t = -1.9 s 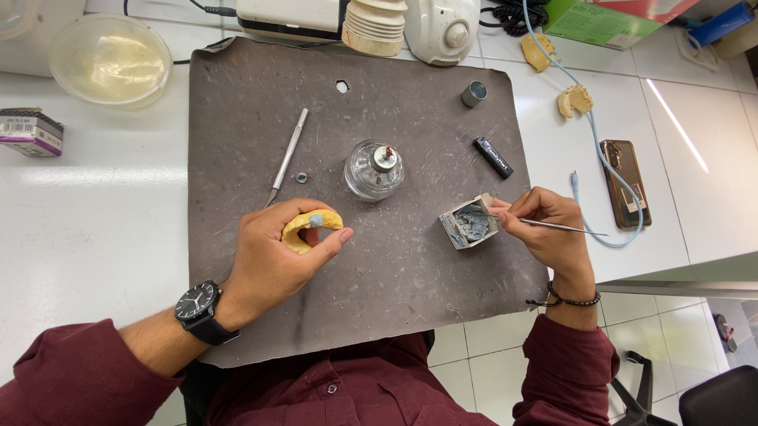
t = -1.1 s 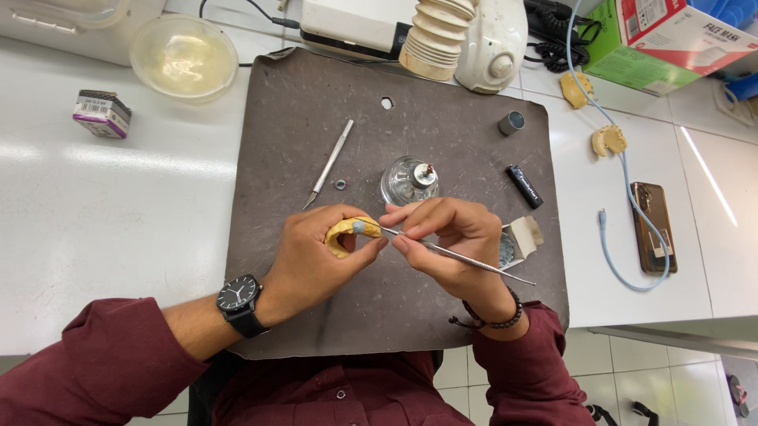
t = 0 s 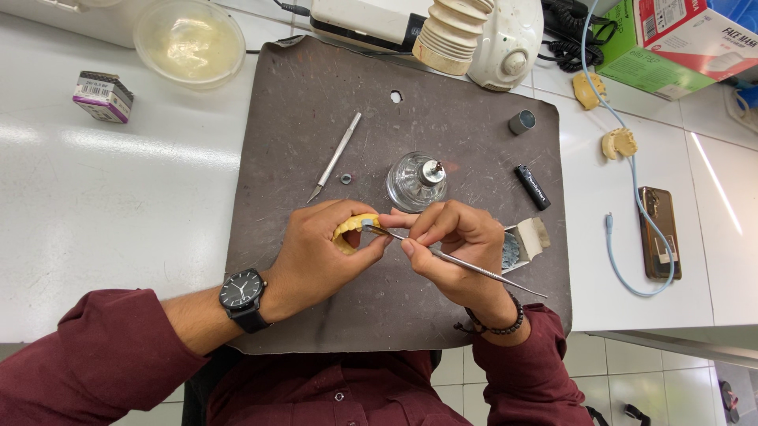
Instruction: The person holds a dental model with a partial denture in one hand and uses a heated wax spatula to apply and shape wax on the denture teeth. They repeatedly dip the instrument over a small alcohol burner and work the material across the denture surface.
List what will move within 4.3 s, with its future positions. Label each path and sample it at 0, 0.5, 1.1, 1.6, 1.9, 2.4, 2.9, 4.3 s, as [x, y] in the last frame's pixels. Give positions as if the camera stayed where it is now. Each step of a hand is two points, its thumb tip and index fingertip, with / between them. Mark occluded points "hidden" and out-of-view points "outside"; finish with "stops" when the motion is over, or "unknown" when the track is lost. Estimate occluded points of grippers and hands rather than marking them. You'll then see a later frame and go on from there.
right hand: [407, 240]/[426, 247] [408, 239]/[427, 244] [411, 240]/[430, 245] [411, 240]/[431, 245] [411, 242]/[430, 247] [411, 246]/[430, 253] [412, 246]/[431, 253] [429, 223]/[451, 220]

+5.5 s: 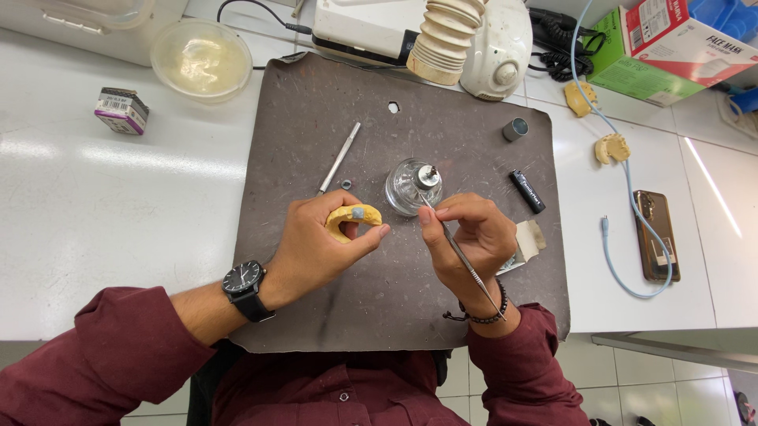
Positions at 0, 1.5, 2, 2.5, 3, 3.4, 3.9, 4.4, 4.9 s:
yellow dental arch model with blue wax: [351, 217] [351, 205] [355, 209] [362, 201] [379, 197] [381, 208] [381, 211] [382, 214] [382, 218]
metal wax spatula: [461, 254] [465, 266] [457, 256] [512, 230] [495, 228] stops
left hand: [384, 233]/[368, 223] [384, 220]/[370, 208] [389, 225]/[377, 209] [368, 217]/[379, 162] [388, 223]/[380, 152] [391, 237]/[385, 172] [390, 239]/[383, 177] stops
right hand: [425, 210]/[443, 210] [426, 219]/[448, 222] [421, 219]/[443, 219] [484, 192]/[501, 195] [470, 203]/[482, 200] [465, 197]/[476, 197] stops

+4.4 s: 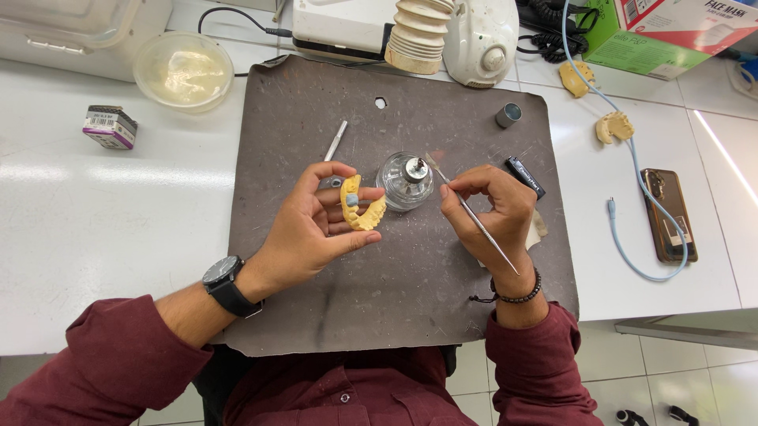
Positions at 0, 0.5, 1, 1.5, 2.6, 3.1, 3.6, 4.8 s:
yellow dental arch model with blue wax: [358, 209] [358, 213] [361, 228] stops
metal wax spatula: [471, 214] [473, 216] [481, 215] [589, 268] [617, 268] [461, 237] [463, 247] [464, 250]
left hand: [370, 237]/[356, 177] [367, 237]/[358, 177] [368, 254]/[371, 190] [373, 256]/[373, 192] [372, 258]/[370, 193] [372, 259]/[375, 196] stops
right hand: [445, 186]/[453, 187] [446, 187]/[455, 188] [455, 190]/[465, 183] [543, 247]/[559, 254] [556, 237]/[574, 238] [411, 226]/[429, 225] [412, 232]/[428, 234] [408, 234]/[425, 237]

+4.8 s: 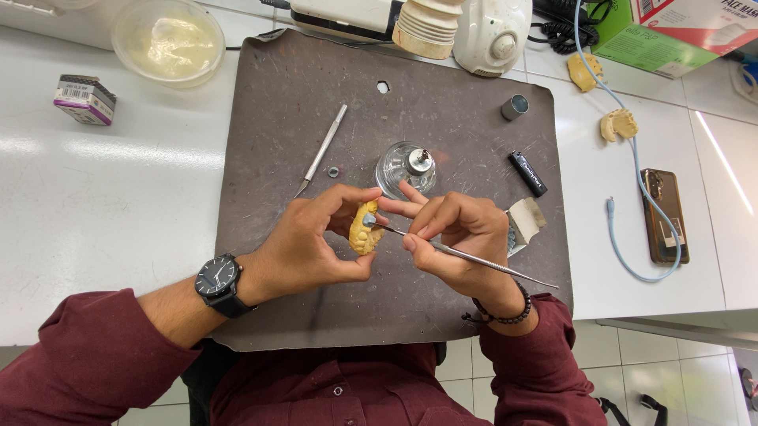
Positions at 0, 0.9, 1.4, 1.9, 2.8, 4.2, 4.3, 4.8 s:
metal wax spatula: [465, 256] [465, 251] [465, 252] [466, 254] [474, 248] [482, 247] [472, 244] [464, 230]
left hand: [370, 259]/[381, 193] [371, 261]/[381, 193] [370, 261]/[380, 194] [371, 262]/[380, 195] [370, 262]/[386, 192] [353, 271]/[401, 215] stops
right hand: [409, 236]/[426, 240] [412, 233]/[427, 237] [412, 232]/[427, 236] [413, 234]/[427, 238] [425, 224]/[440, 227] [466, 222]/[476, 220] [457, 221]/[467, 217] [444, 211]/[457, 208]

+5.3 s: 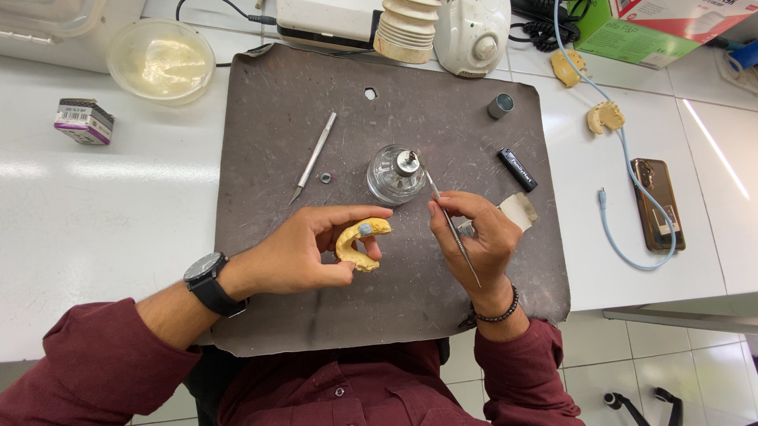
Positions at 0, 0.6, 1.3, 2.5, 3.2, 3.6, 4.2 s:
yellow dental arch model with blue wax: [355, 239] [362, 237] [361, 237] [350, 224] [330, 210] stops
metal wax spatula: [450, 222] [452, 216] [564, 252] [484, 242] [407, 255] stops
left hand: [348, 271]/[391, 216] [358, 271]/[394, 209] [362, 273]/[388, 209] [368, 246]/[339, 186] [361, 222]/[308, 180] stops
right hand: [431, 204]/[442, 201] [433, 199]/[442, 194] [529, 226]/[540, 235] [426, 222]/[438, 217] [362, 229]/[379, 235] stops

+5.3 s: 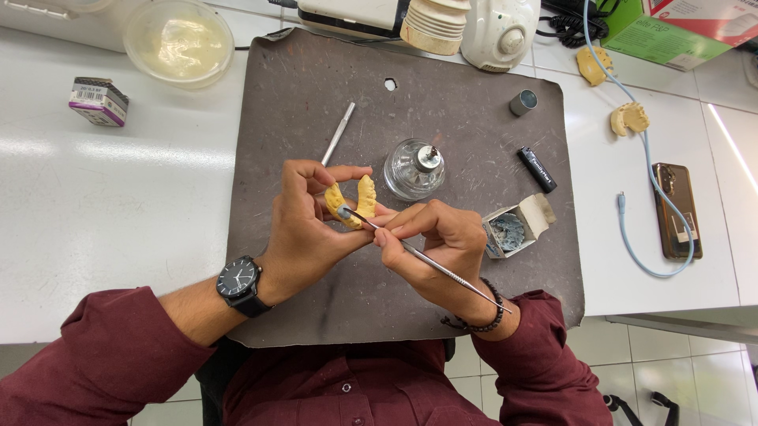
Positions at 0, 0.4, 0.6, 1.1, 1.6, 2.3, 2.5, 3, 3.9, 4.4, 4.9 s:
yellow dental arch model with blue wax: [349, 209] [350, 209] [351, 209] [352, 210] [353, 210] [352, 211] [360, 213] [369, 226] [368, 218] [373, 217] [372, 229]
metal wax spatula: [426, 259] [430, 259] [429, 259] [431, 260] [432, 260] [439, 263] [460, 247] [466, 245] [484, 212] [485, 215] [489, 230]
left hand: [382, 224]/[332, 178] [383, 224]/[334, 177] [382, 225]/[333, 179] [384, 226]/[334, 178] [382, 223]/[336, 178] [381, 223]/[334, 177] [383, 230]/[345, 173] [379, 258]/[392, 189] [387, 244]/[376, 183] [390, 245]/[380, 176] [394, 258]/[395, 193]
right hand: [381, 228]/[397, 235] [384, 228]/[401, 235] [383, 228]/[399, 235] [384, 229]/[401, 236] [387, 227]/[402, 234] [397, 230]/[413, 236] [429, 214]/[446, 217] [439, 209]/[453, 215] [454, 174]/[470, 181] [455, 176]/[470, 181] [460, 186]/[478, 194]

